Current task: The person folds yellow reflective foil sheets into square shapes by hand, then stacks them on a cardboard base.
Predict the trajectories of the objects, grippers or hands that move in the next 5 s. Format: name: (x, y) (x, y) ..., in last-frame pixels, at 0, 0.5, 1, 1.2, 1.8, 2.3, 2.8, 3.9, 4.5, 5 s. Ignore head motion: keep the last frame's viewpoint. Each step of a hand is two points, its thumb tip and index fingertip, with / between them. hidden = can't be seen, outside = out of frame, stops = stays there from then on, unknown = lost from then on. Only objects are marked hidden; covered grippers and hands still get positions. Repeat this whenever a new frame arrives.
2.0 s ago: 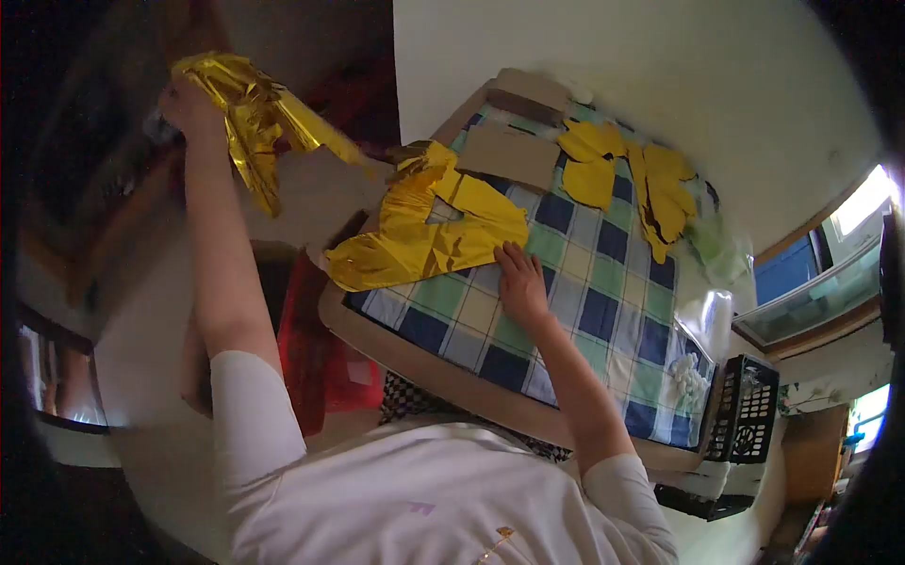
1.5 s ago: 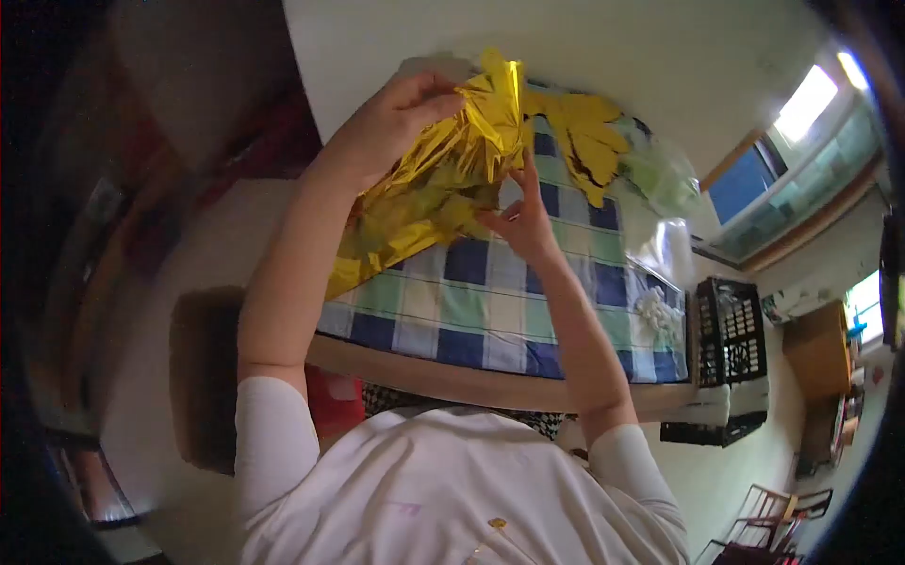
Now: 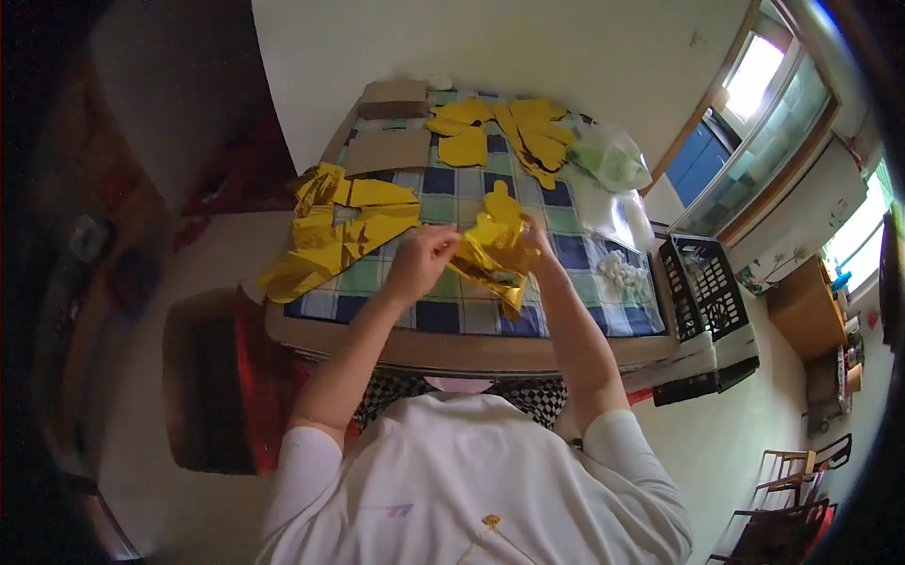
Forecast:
gold foil sheet shaped like the letter A: (495, 247) (461, 189) (497, 205) (522, 265) (508, 284) (496, 307) (455, 273) stops
gold foil sheet with rounded lobes: (534, 141) (534, 141) (534, 141) (534, 141) (534, 141) (533, 140) (535, 156) (510, 224) (508, 261) (516, 256)
left hand: (454, 245)/(459, 233) (420, 154)/(415, 158) (452, 191)/(457, 175) (472, 277)/(490, 251) (440, 231)/(431, 207) (463, 247)/(461, 229) (525, 168)/(525, 177) (469, 249)/(464, 239) (473, 255)/(473, 226) (489, 262)/(487, 235)
right hand: (508, 223)/(501, 219) (503, 189)/(502, 186) (581, 179)/(574, 171) (569, 259)/(563, 251) (566, 263)/(559, 259) (558, 185)/(556, 171) (535, 154)/(537, 151) (506, 220)/(503, 197) (555, 221)/(563, 217) (580, 209)/(583, 210)

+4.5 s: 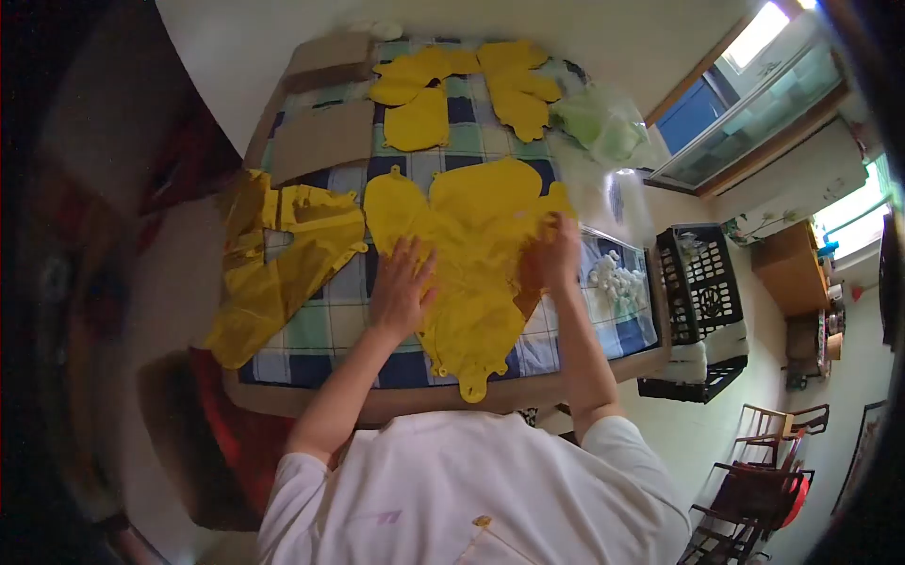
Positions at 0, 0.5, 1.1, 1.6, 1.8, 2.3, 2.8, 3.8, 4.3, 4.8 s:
gold foil sheet with rounded lobes: (481, 268) (489, 251) (497, 244) stops
long gold foil letter sheet: (416, 102) (416, 102) (416, 102) (416, 102) (416, 102) (409, 91) (409, 85) (413, 99) (406, 87) (424, 53)
left hand: (436, 287)/(433, 250) (456, 294)/(452, 259) (440, 276)/(434, 241) (439, 249)/(432, 219) (427, 206)/(426, 182) (415, 145)/(415, 143) (406, 128)/(405, 115) (402, 127)/(401, 121) (410, 118)/(400, 120) (410, 144)/(418, 126)
right hand: (539, 228)/(548, 220) (570, 202)/(573, 202) (469, 246)/(471, 218) (465, 244)/(467, 216) (461, 240)/(461, 210) (430, 152)/(420, 135) (423, 126)/(425, 126) (443, 97)/(444, 100) (420, 118)/(426, 109) (452, 28)/(458, 28)

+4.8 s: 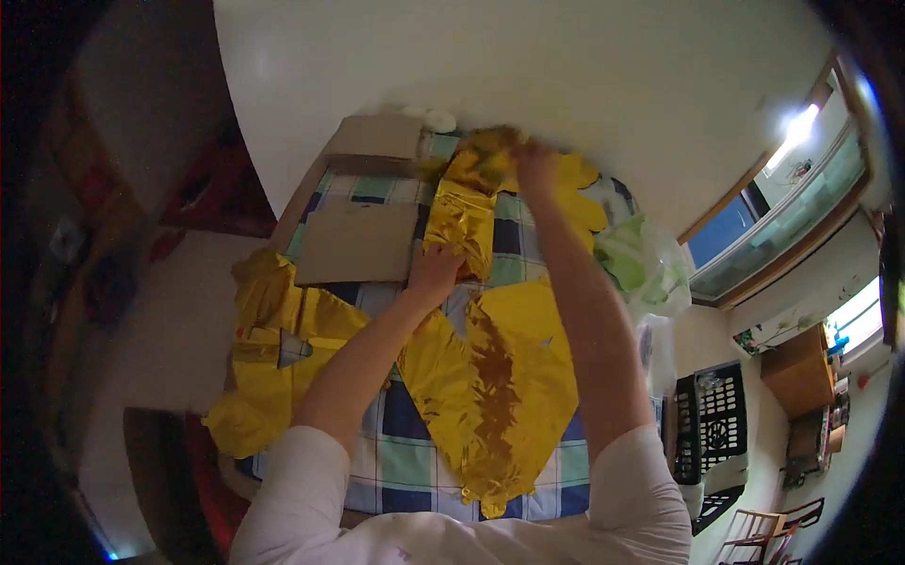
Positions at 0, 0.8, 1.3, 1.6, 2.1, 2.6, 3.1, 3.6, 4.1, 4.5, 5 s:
long gold foil letter sheet: (481, 169) (615, 60) (689, 131) (690, 217) (598, 323) (558, 357) (515, 401) (514, 406) (515, 393) (520, 398) (523, 397)
left hand: (450, 269)/(461, 250) (471, 246)/(463, 202) (507, 218)/(487, 177) (667, 224)/(647, 128) (703, 238)/(663, 181) (583, 447)/(597, 414) (468, 457)/(488, 451) (475, 467)/(494, 461) (516, 433)/(519, 398) (515, 446)/(522, 413) (510, 453)/(522, 425)
right hand: (515, 145)/(521, 145) (729, 47)/(720, 46) (773, 91)/(777, 80) (796, 172)/(797, 152) (679, 341)/(702, 270) (578, 296)/(573, 280) (549, 396)/(554, 374) (550, 398)/(555, 380) (548, 398)/(554, 379) (578, 396)/(585, 381) (566, 394)/(569, 384)

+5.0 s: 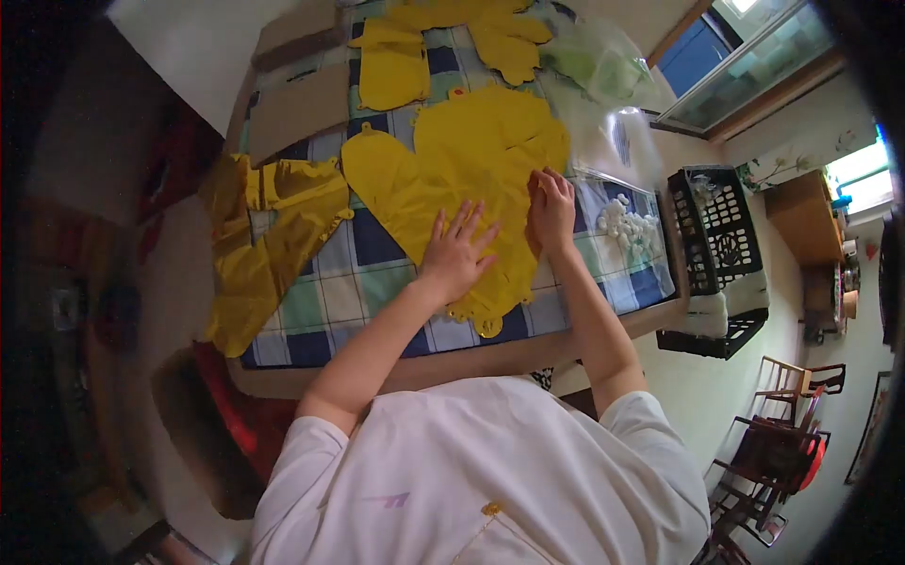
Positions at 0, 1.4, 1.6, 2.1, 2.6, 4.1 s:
long gold foil letter sheet: (484, 184) (483, 183) (479, 182) (487, 175) (491, 170) (472, 164)
left hand: (494, 257)/(498, 223) (489, 260)/(492, 238) (488, 260)/(492, 239) (487, 223)/(487, 197) stops
right hand: (539, 186)/(539, 175) (540, 189)/(535, 164) (511, 211)/(501, 184) (506, 210)/(496, 187) (545, 109)/(553, 104) (507, 90)/(495, 90)

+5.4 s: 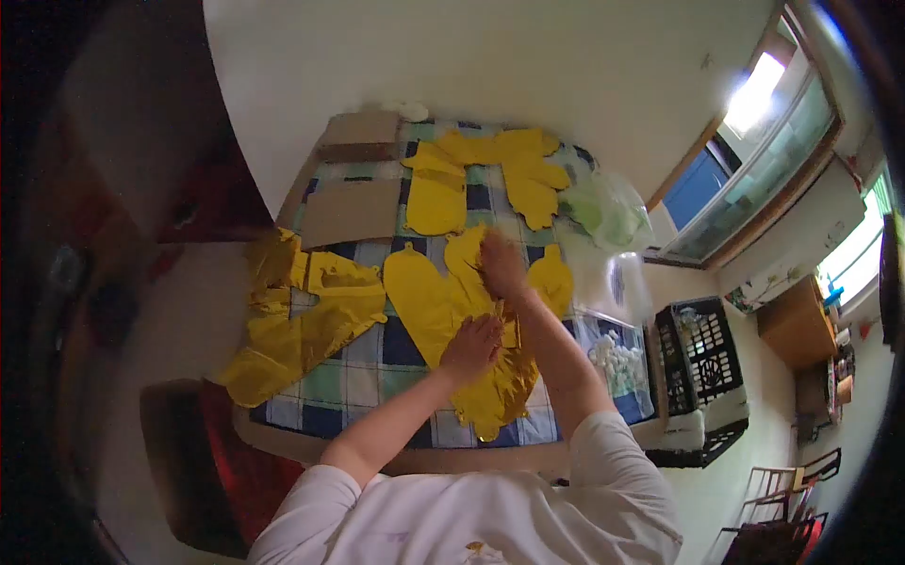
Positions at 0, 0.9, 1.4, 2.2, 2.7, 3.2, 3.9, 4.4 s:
gold foil sheet shaped like the letter A: (427, 305) (443, 322) (443, 321) (437, 315) (436, 317) (433, 319) (433, 310) (428, 299)
long gold foil letter sheet: (481, 297) (485, 307) (483, 304) (483, 303) (483, 307) (482, 308) (487, 310) (485, 329)
left hand: (495, 349)/(497, 327) (498, 349)/(499, 330) (498, 349)/(499, 327) (496, 350)/(500, 327) (497, 351)/(498, 331) (498, 351)/(493, 338) (493, 305)/(493, 283) (494, 306)/(492, 285)
right hand: (487, 256)/(487, 242) (551, 317)/(572, 298) (555, 316)/(577, 291) (516, 313)/(522, 286) (513, 300)/(510, 279) (506, 314)/(503, 292) (506, 315)/(504, 294) (518, 339)/(509, 324)

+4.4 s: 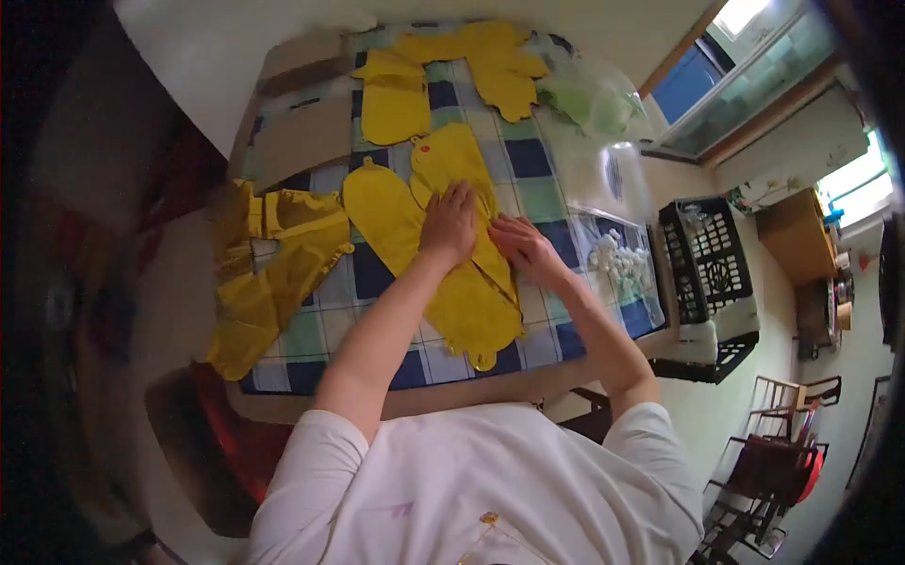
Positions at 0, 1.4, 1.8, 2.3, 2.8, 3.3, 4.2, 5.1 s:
long gold foil letter sheet: (467, 240) (448, 227) (457, 224) (461, 228) stops
left hand: (474, 213)/(468, 189) (395, 176)/(380, 166) (429, 168)/(413, 161) (452, 191)/(442, 173) (444, 202)/(442, 165) (453, 209)/(453, 180) (454, 207)/(443, 175) (470, 208)/(463, 172)
right hand: (506, 248)/(493, 232) (471, 199)/(467, 178) (470, 203)/(464, 180) (470, 202)/(465, 179) (469, 202)/(465, 180) (468, 201)/(465, 179) (470, 202)/(465, 179) (471, 204)/(469, 185)

